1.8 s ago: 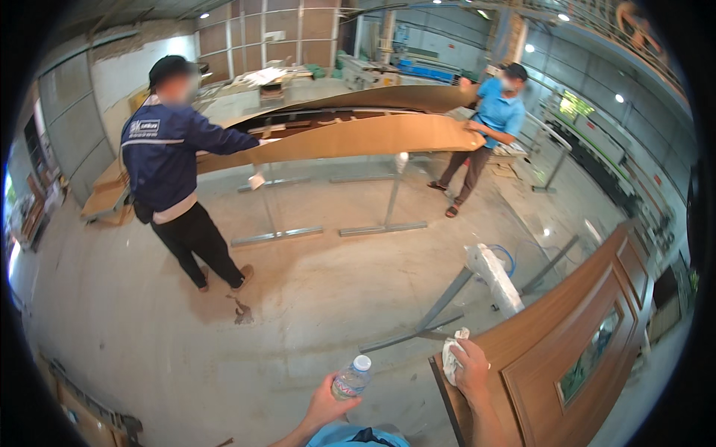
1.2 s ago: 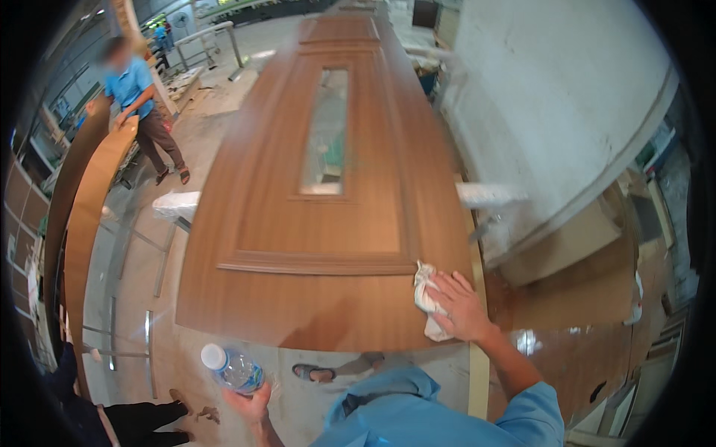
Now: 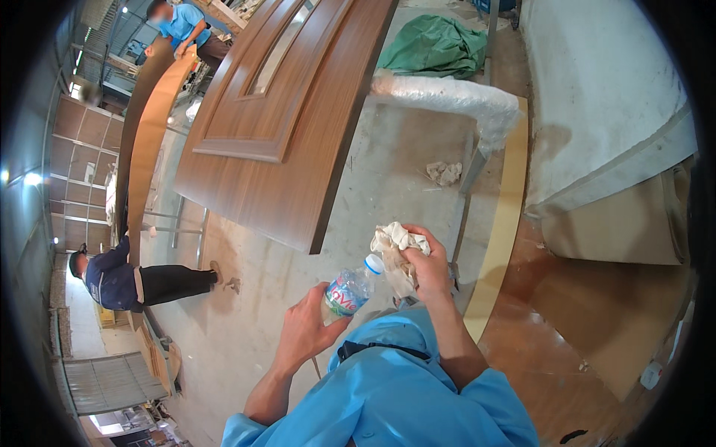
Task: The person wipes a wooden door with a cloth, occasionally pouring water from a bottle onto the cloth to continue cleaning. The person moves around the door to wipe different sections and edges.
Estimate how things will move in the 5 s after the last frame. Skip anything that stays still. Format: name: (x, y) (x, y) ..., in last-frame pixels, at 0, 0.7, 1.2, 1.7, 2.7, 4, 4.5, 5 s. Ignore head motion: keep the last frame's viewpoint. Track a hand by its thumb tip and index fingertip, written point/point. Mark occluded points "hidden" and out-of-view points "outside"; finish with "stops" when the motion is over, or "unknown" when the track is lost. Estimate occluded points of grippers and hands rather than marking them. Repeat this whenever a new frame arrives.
clear plastic water bottle: (348, 294) (362, 253) (358, 239) (264, 236) (208, 185) (211, 191) stops
crumpled white cloth: (396, 253) (399, 211) (411, 201) (361, 179) (314, 209) (325, 207) (354, 117) (347, 121)
left hand: (345, 319)/(326, 286) (351, 283)/(342, 247) (350, 270)/(335, 231) (289, 248)/(255, 228) (233, 185)/(231, 180) (240, 191)/(235, 186) (232, 197)/(220, 191) (235, 195)/(225, 190)
right hand: (401, 249)/(397, 228) (402, 212)/(398, 193) (429, 192)/(411, 172) (369, 173)/(373, 156) (315, 224)/(327, 191) (318, 223)/(328, 192) (348, 122)/(353, 110) (346, 127)/(348, 111)

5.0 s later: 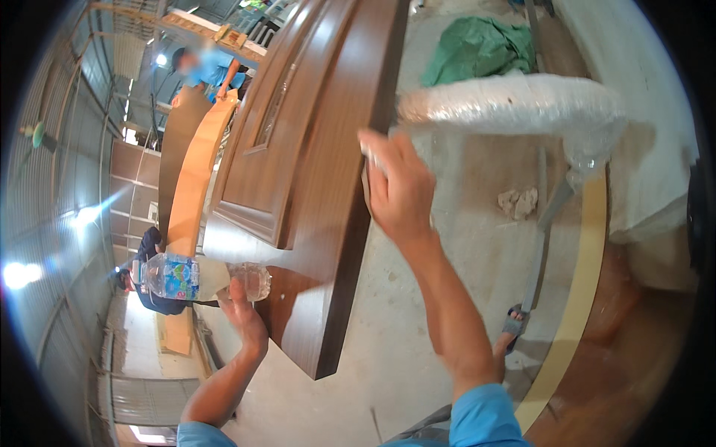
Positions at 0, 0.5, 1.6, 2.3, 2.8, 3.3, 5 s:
crumpled white cloth: (369, 168) (406, 189) (379, 222) (370, 259) (372, 297) (360, 329) (325, 375)
left hand: (233, 282)/(229, 269) (252, 278)/(255, 271) (236, 284)/(230, 267) (236, 281)/(225, 265) stops
right hand: (370, 176)/(366, 151) (395, 198)/(390, 186) (360, 224)/(368, 218) (339, 289)/(347, 287) (334, 328)/(334, 324) (333, 349)/(320, 334) (321, 366)/(334, 332)

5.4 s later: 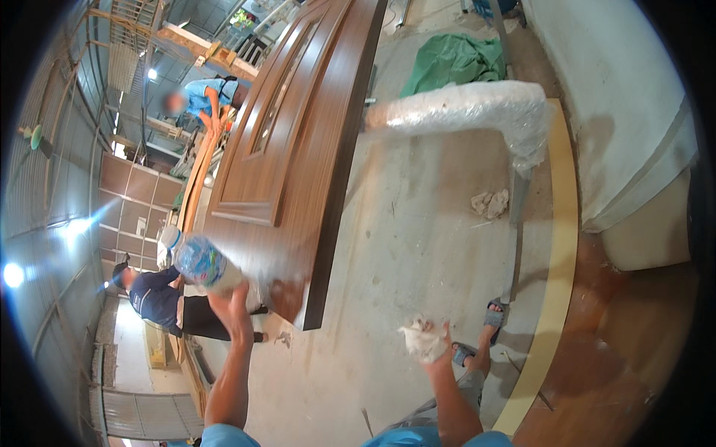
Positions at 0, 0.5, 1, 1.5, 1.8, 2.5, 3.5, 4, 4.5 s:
clear plastic water bottle: (208, 266) (294, 356) (364, 363) (384, 350) (383, 345) (380, 318) (356, 289) (227, 261) (205, 248)
crumpled white cloth: (424, 340) (464, 379) (473, 353) (454, 311) (456, 309) (465, 300) (444, 277) (328, 161) (343, 123)
left hand: (244, 284)/(232, 272) (321, 384)/(306, 354) (366, 390)/(348, 359) (367, 376)/(357, 344) (359, 369)/(357, 333) (335, 333)/(355, 305) (317, 305)/(332, 277) (257, 275)/(236, 260) (216, 245)/(215, 240)
right hand: (444, 321)/(426, 317) (456, 393)/(471, 382) (479, 344)/(482, 336) (466, 299)/(464, 284) (483, 289)/(470, 277) (489, 281)/(484, 270) (469, 259)/(460, 247) (324, 187)/(334, 156) (337, 170)/(355, 136)

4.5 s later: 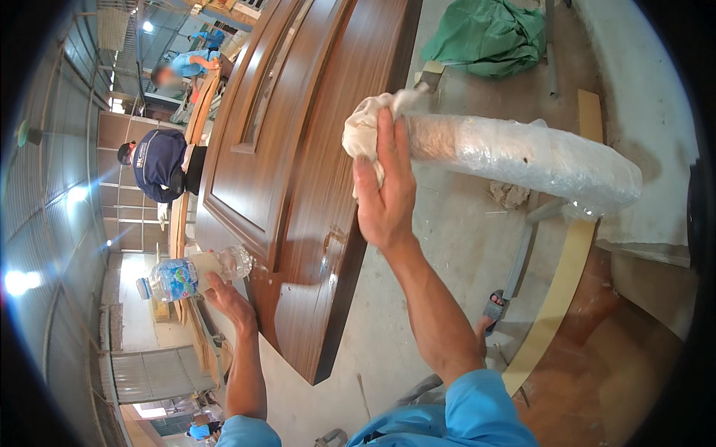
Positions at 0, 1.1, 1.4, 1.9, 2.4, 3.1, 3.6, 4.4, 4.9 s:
clear plastic water bottle: (197, 274) (188, 263) (187, 263) (189, 261) (188, 262) (202, 256) (207, 247) (199, 253) (199, 247)
crumpled white cloth: (365, 132) (339, 192) (329, 276) (341, 226) (351, 217) (401, 164) (305, 386) (346, 311) (348, 268)
left hand: (208, 273)/(207, 257) (218, 260)/(216, 252) (218, 257)/(219, 250) (220, 256)/(218, 247) (220, 260)/(216, 248) (232, 254)/(234, 245) (236, 251)/(227, 241) (230, 250)/(225, 239) (230, 248)/(220, 235)
right hand: (354, 201)/(381, 153) (322, 261)/(355, 203) (310, 316)/(338, 250) (346, 246)/(352, 227) (357, 232)/(360, 192) (388, 158)/(381, 134) (318, 397)/(301, 386) (352, 282)/(359, 297) (355, 255)/(364, 272)

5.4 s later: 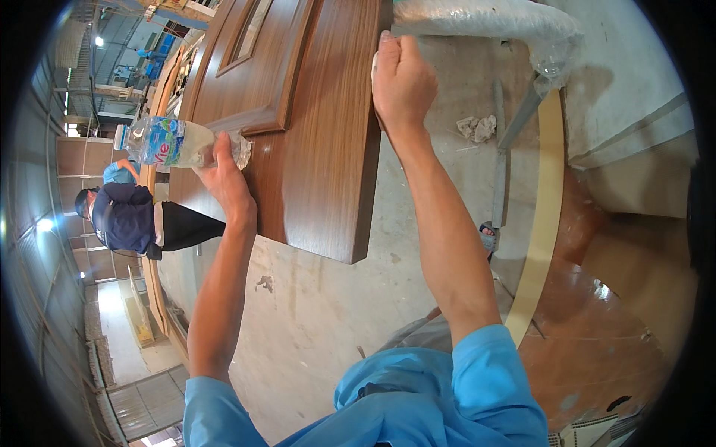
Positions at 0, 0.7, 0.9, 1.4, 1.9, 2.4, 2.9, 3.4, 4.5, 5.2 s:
clear plastic water bottle: (182, 144) (180, 145) (179, 146) (176, 146) (177, 147) (176, 149) (175, 151) (175, 150) (180, 165) (177, 174)
crumpled white cloth: (375, 69) (370, 193) (366, 191) (369, 174) (360, 103) (356, 101) (336, 199) (328, 256) (374, 23) (367, 103)
left hand: (223, 135)/(207, 135) (217, 137)/(210, 133) (219, 136)/(206, 133) (217, 135)/(206, 134) (217, 138)/(212, 135) (216, 138)/(212, 136) (214, 139)/(213, 137) (215, 140)/(214, 139) (211, 156)/(211, 157) (212, 166)/(207, 171)
right hand: (376, 56)/(384, 81) (351, 204)/(368, 201) (351, 207)/(368, 203) (357, 193)/(372, 192) (360, 86)/(368, 98) (341, 104)/(353, 120) (325, 198)/(339, 199) (323, 242)/(344, 253) (369, 50)/(381, 26) (350, 128)/(356, 96)

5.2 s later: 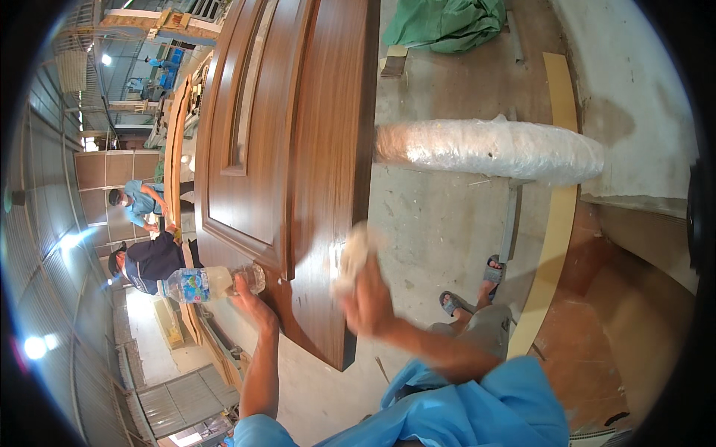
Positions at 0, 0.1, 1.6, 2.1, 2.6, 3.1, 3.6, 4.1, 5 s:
clear plastic water bottle: (210, 284) (211, 283) (210, 283) (209, 284) (209, 283) (209, 282) (209, 281) (213, 279) (223, 276)
crumpled white cloth: (351, 259) (348, 319) (376, 231) (375, 230) (376, 230) (369, 217) (357, 226) (332, 90) (354, 311)
left hand: (237, 279)/(233, 271) (237, 279)/(237, 270) (235, 280)/(231, 269) (234, 280)/(231, 271) (235, 278)/(231, 269) (234, 278)/(231, 269) (233, 277)/(235, 267) (239, 274)/(234, 263) (251, 272)/(243, 262)
right hand: (338, 288)/(342, 253) (330, 337)/(336, 303) (356, 220)/(372, 219) (355, 220)/(371, 218) (357, 217)/(371, 218) (352, 252)/(362, 219) (337, 276)/(347, 232) (326, 148)/(318, 123) (342, 321)/(366, 286)

